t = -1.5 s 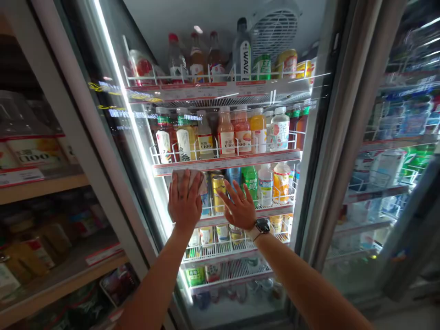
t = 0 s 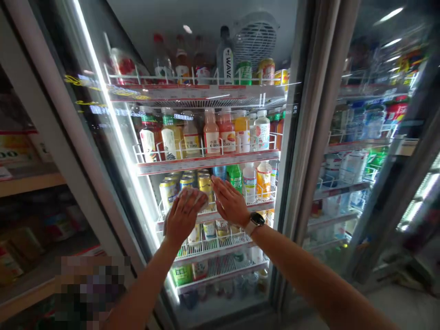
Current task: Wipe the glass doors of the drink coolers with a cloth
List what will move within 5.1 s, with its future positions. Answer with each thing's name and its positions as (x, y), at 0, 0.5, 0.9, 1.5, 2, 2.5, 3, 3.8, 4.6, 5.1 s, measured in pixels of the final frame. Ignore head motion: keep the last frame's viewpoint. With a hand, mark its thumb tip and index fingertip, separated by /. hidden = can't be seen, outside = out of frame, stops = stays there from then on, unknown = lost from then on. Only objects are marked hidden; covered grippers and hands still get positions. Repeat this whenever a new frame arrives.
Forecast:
pale cleaning cloth: (188, 205) (219, 196) (225, 201) (243, 199) (242, 161) (241, 204) (205, 177) (159, 200) (128, 216) (150, 246)
left hand: (193, 209)/(203, 197) (226, 202)/(236, 189) (230, 204)/(242, 193) (248, 202)/(261, 192) (251, 164)/(262, 148) (246, 205)/(260, 196) (214, 180)/(224, 167) (167, 203)/(168, 187) (137, 215)/(126, 200) (160, 243)/(154, 229)
right hand: (219, 198)/(213, 181) (247, 176)/(250, 159) (247, 176)/(250, 157) (268, 175)/(273, 158) (268, 178)/(271, 162) (268, 180)/(272, 163) (244, 184)/(241, 166) (219, 195)/(215, 179) (184, 218)/(173, 205) (184, 219)/(173, 205)

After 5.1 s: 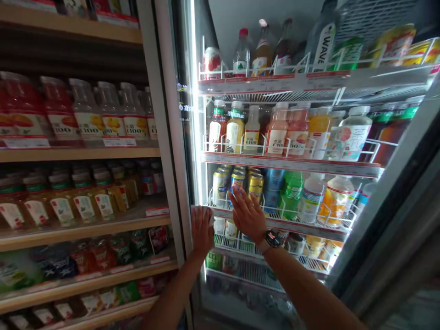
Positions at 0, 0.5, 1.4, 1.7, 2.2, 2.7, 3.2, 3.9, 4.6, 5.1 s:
pale cleaning cloth: (202, 223) (210, 201) (217, 214) (214, 209) (207, 207) (211, 185) (221, 201) (249, 188) (265, 186) (249, 229)
left hand: (209, 223)/(208, 210) (216, 208)/(218, 194) (223, 221)/(229, 210) (217, 214)/(223, 203) (212, 214)/(215, 203) (218, 194)/(218, 179) (230, 207)/(231, 192) (235, 196)/(230, 178) (238, 201)/(229, 180) (223, 204)/(220, 182)
right hand: (234, 210)/(230, 194) (234, 210)/(229, 194) (237, 210)/(231, 194) (237, 209)/(231, 193) (236, 209)/(231, 193) (237, 209)/(231, 193) (244, 210)/(239, 192) (239, 199)/(238, 180) (256, 194)/(254, 175) (241, 231)/(235, 217)

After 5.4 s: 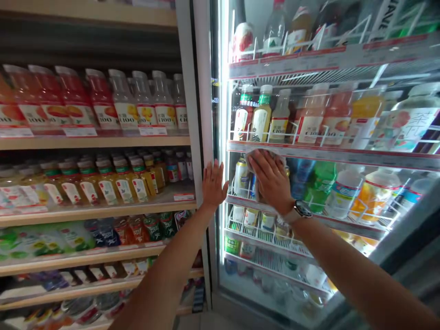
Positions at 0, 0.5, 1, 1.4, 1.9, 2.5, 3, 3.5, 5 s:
pale cleaning cloth: (265, 171) (243, 228) (245, 170) (246, 223) (255, 181) (302, 176) (276, 202) (270, 219) (272, 198)
left hand: (227, 182)/(221, 164) (225, 184)/(221, 168) (225, 184)/(220, 168) (224, 184)/(220, 168) (224, 184)/(220, 168) (257, 189)/(256, 172) stops
right hand: (260, 176)/(250, 160) (244, 229)/(230, 221) (242, 175)/(230, 159) (249, 226)/(231, 218) (252, 184)/(242, 169) (291, 185)/(287, 166) (273, 209)/(261, 195) (270, 224)/(260, 210) (267, 204)/(258, 189)

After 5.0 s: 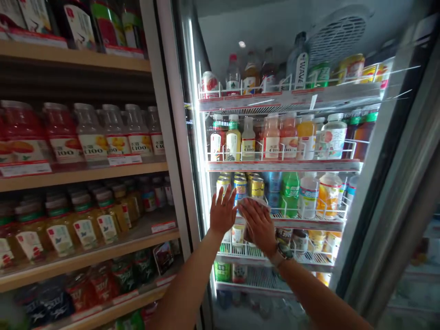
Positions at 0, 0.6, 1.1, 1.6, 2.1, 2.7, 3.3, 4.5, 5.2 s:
pale cleaning cloth: (253, 213) (289, 181) (288, 236) (313, 204) (309, 202) (310, 244) (332, 195) (348, 232) (347, 221)
left hand: (235, 206)/(235, 191) (235, 205)/(235, 191) (271, 208)/(273, 191) (278, 204)/(281, 188) (279, 204)/(281, 188) (281, 205)/(280, 187) (281, 204)/(281, 187) (281, 203)/(283, 187) (298, 202)/(300, 184)
right hand: (250, 219)/(239, 206) (281, 186)/(270, 172) (288, 238)/(272, 227) (310, 202)/(307, 186) (306, 207)/(298, 193) (304, 243)/(297, 229) (322, 197)/(330, 180) (345, 226)/(357, 210) (333, 217)/(341, 202)

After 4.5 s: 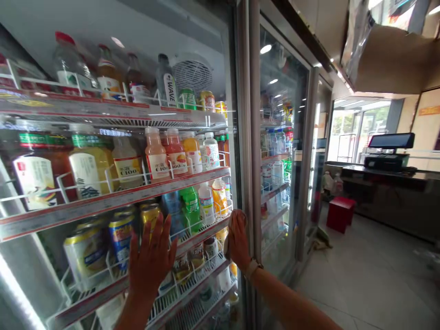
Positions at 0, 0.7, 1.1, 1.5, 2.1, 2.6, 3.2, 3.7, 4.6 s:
pale cleaning cloth: (234, 230) (231, 222) (228, 192) (228, 232) (236, 231) (224, 178) (210, 222) (204, 225) (155, 221)
left hand: (175, 236)/(170, 220) (190, 228)/(184, 211) (210, 200)/(208, 183) (212, 202)/(207, 183) (209, 202)/(208, 184) (209, 202)/(207, 185) (185, 218)/(175, 201) (186, 220)/(175, 202) (168, 236)/(158, 213)
right hand: (232, 225)/(235, 209) (225, 223)/(225, 208) (222, 195)/(221, 180) (223, 234)/(220, 221) (231, 232)/(232, 218) (215, 184)/(213, 167) (208, 228)/(195, 221) (199, 233)/(188, 222) (182, 201)/(175, 182)

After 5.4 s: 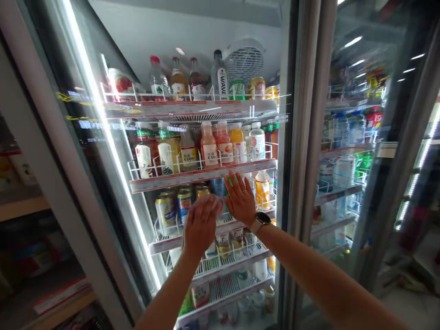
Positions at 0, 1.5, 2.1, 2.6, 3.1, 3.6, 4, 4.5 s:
pale cleaning cloth: (203, 214) (206, 248) (149, 207) (134, 239) (147, 257) (203, 168) (241, 221) (237, 166)
left hand: (212, 219)/(220, 204) (212, 250)/(221, 236) (159, 211)/(153, 191) (144, 242)/(152, 225) (154, 258)/(155, 243) (212, 176)/(214, 155) (246, 223)/(259, 210) (247, 169)/(254, 149)
right hand: (226, 197)/(225, 179) (227, 202)/(228, 183) (227, 201)/(227, 184) (227, 200)/(226, 184) (227, 200)/(226, 184) (233, 197)/(231, 179) (264, 185)/(268, 167) (265, 184)/(268, 167)

